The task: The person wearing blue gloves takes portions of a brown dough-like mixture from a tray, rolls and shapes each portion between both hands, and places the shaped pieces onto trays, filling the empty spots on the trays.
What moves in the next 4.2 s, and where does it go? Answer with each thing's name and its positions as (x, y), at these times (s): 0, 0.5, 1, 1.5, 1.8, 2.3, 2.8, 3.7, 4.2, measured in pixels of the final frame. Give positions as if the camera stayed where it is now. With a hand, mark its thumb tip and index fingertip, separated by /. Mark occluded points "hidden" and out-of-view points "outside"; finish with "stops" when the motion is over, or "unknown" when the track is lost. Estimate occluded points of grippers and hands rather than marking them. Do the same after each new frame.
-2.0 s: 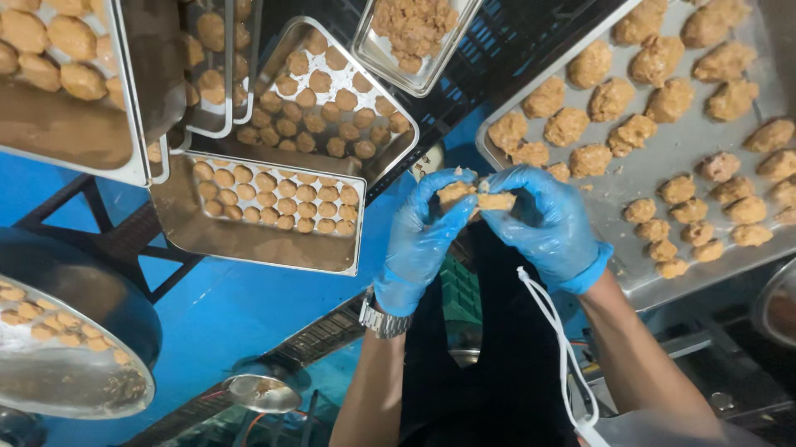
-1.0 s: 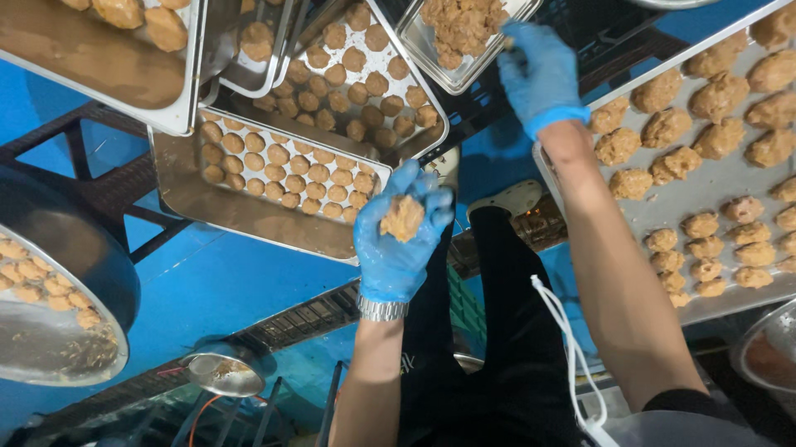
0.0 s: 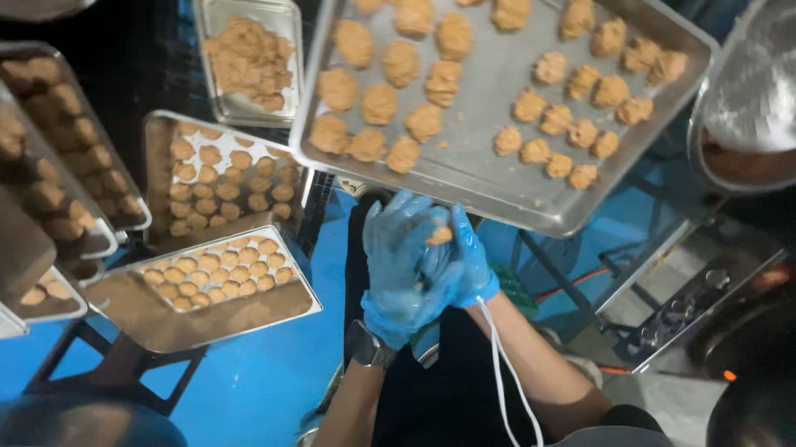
brown dough portion 1: (439, 235) (564, 220) (585, 213) (585, 213) (585, 213) (568, 215) (567, 212) (580, 207) (580, 207)
tiny dough crumb: hidden (535, 192) (535, 192) (520, 203) (510, 211) (492, 225) (470, 227) (359, 195) hidden
left hand: (451, 268)/(431, 224) (525, 219)/(521, 196) (524, 209)/(525, 184) (509, 205)/(505, 183) (504, 208)/(512, 207) (482, 215)/(488, 215) (461, 218)/(467, 219) (338, 239)/(352, 204) (241, 277)/(259, 235)
right hand: (456, 211)/(422, 211) (547, 224)/(562, 208) (558, 228)/(573, 214) (521, 204)/(529, 195) (511, 232)/(520, 218) (554, 230)/(586, 207) (556, 222)/(576, 202) (368, 201)/(369, 185) (277, 125)/(257, 104)

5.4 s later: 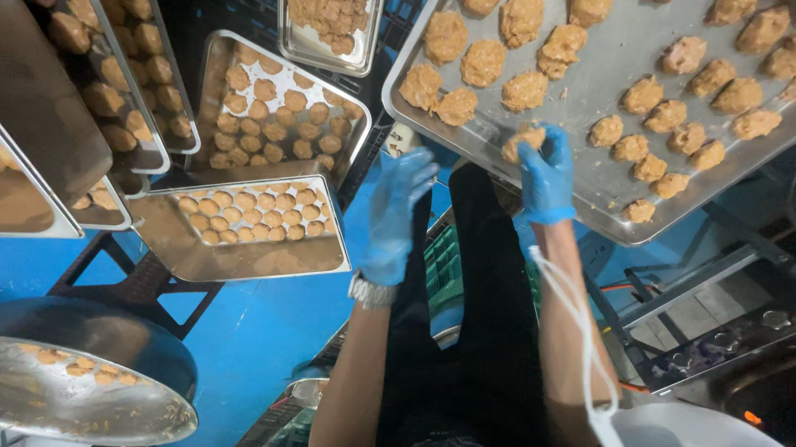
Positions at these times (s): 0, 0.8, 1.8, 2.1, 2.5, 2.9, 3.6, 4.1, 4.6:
brown dough portion 2: (524, 143) (429, 190) (285, 202) (298, 182) (375, 184) (570, 222) (608, 200) (609, 198) (622, 197)
left hand: (404, 174)/(420, 156) (446, 194)/(446, 165) (284, 199)/(284, 173) (251, 192)/(291, 145) (325, 176)/(377, 150) (596, 272)/(585, 209) (590, 205)/(596, 180) (587, 212)/(598, 196) (522, 193)/(523, 176)
right hand: (515, 139)/(529, 121) (453, 206)/(452, 181) (325, 24)/(299, 2) (310, 132)/(293, 74) (410, 213)/(402, 171) (578, 200)/(536, 203) (597, 223)/(616, 213) (601, 220)/(616, 204) (549, 156)/(580, 121)

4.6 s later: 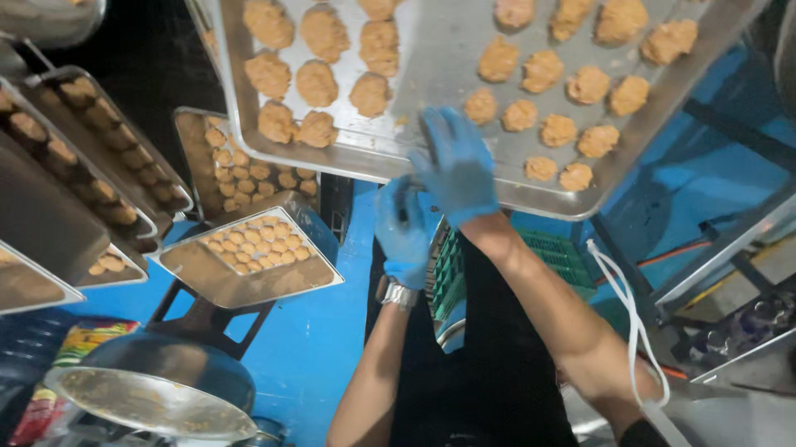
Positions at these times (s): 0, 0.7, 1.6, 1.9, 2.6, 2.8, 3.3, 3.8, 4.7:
brown dough portion 3: (371, 94) (381, 134) (218, 225) (205, 229) (204, 232) (212, 241) (184, 270) (210, 238) (498, 154)
small dough scrap 2: hidden hidden (235, 225) (209, 230) (224, 208) (199, 185) (172, 98) hidden hidden
left hand: (410, 192)/(405, 176) (344, 181)/(339, 161) (238, 223)/(240, 200) (233, 229)/(228, 207) (197, 240)/(212, 214) (202, 241)/(222, 219) (176, 263)/(189, 249) (216, 237)/(235, 205) (469, 177)/(461, 163)
right hand: (414, 152)/(427, 109) (380, 149)/(376, 103) (240, 236)/(221, 216) (218, 240)/(198, 222) (207, 192)/(217, 179) (195, 198)/(199, 179) (185, 103)/(153, 83) (227, 265)/(180, 229) (509, 187)/(529, 154)

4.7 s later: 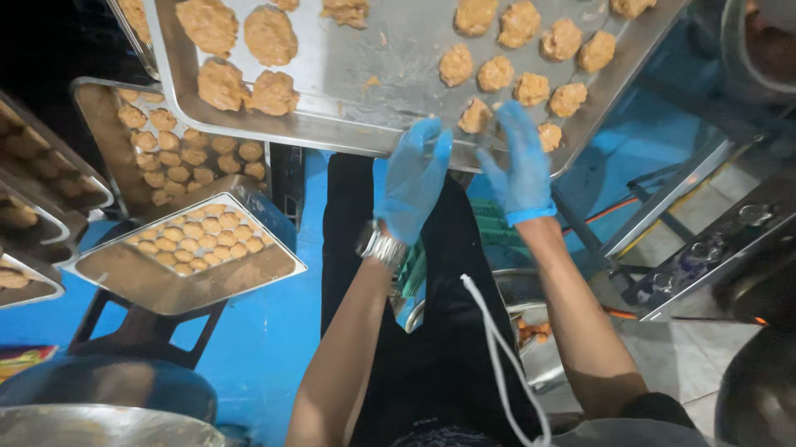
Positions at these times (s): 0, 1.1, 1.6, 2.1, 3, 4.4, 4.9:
brown dough portion 4: (346, 10) (346, 10) outside (356, 111) (203, 181) (147, 195) (98, 283)
small dough scrap 3: hidden hidden hidden hidden (238, 181) (161, 184) (87, 92)
left hand: (446, 141)/(435, 127) (440, 79)/(435, 67) (347, 125)/(345, 112) (339, 118)/(345, 92) (194, 196)/(192, 171) (154, 209)/(147, 186) (55, 282)/(88, 274)
right hand: (484, 151)/(504, 114) (463, 85)/(479, 47) (327, 13)/outside (367, 130)/(341, 76) (239, 197)/(222, 166) (163, 206)/(150, 186) (102, 105)/(61, 87)

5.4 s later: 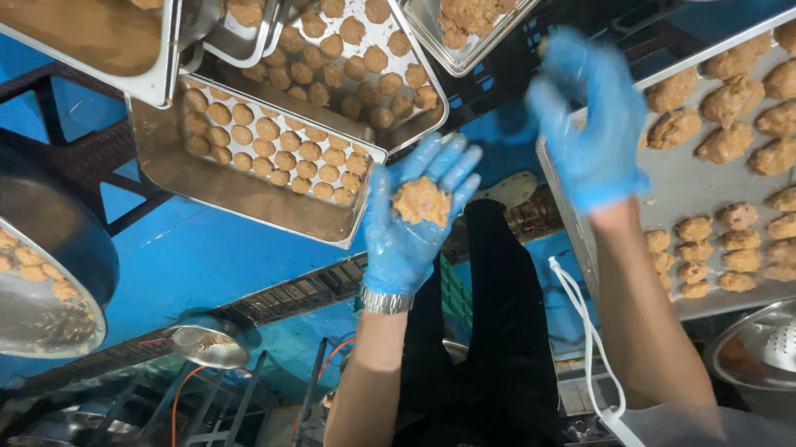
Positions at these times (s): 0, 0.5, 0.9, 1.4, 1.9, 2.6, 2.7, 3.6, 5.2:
brown dough portion 3: (634, 275) (634, 275) (634, 275) (634, 275) (632, 276) (630, 277) (629, 278) (605, 268) (621, 273)
brown dough portion 4: (422, 201) (490, 247) (583, 262) (592, 246) (600, 243) (595, 251) (596, 250) (602, 254) (613, 256)
left hand: (374, 171)/(439, 140) (465, 214)/(486, 233) (597, 271)/(603, 259) (569, 252)/(587, 221) (580, 247)/(597, 226) (584, 255)/(602, 238) (583, 255)/(604, 236) (580, 261)/(607, 235) (551, 243)/(546, 215)
right hand: (538, 92)/(557, 48) (512, 291)/(544, 234) (583, 321)/(592, 312) (595, 294)/(623, 284) (589, 256)/(605, 246) (615, 285)/(629, 280) (616, 285)/(630, 282) (577, 268)/(607, 257) (711, 149)/(736, 141)

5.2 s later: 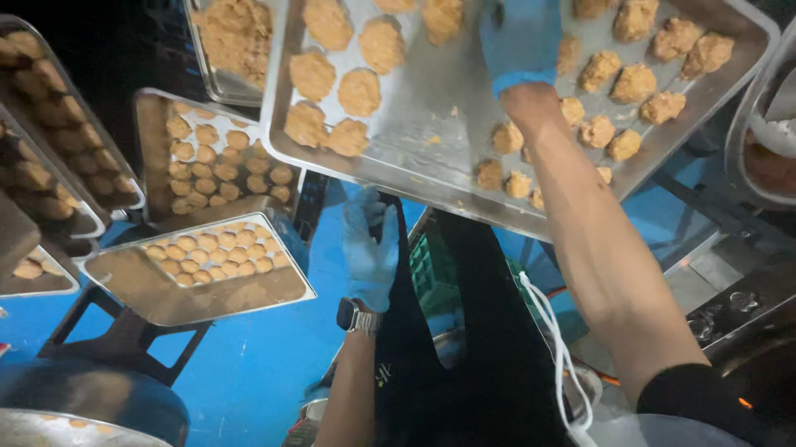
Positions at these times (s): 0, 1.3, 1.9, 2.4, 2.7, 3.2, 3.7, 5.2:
brown dough portion 5: hidden (393, 156) (284, 182) (187, 239) (195, 249) (199, 220) (403, 168) hidden
small dough scrap 4: hidden hidden (318, 177) (189, 98) (189, 71) hidden hidden hidden
left hand: (394, 209)/(371, 188) (381, 158)/(386, 129) (297, 187)/(289, 160) (161, 240)/(184, 216) (163, 244)/(191, 217) (186, 221)/(211, 196) (418, 215)/(361, 135) (352, 157)/(341, 138)
right hand: (482, 7)/outside (390, 177)/(392, 117) (316, 194)/(306, 169) (196, 119)/(174, 91) (193, 73)/(166, 53) (188, 250)/(169, 196) (438, 139)/(405, 140) (437, 45)/outside

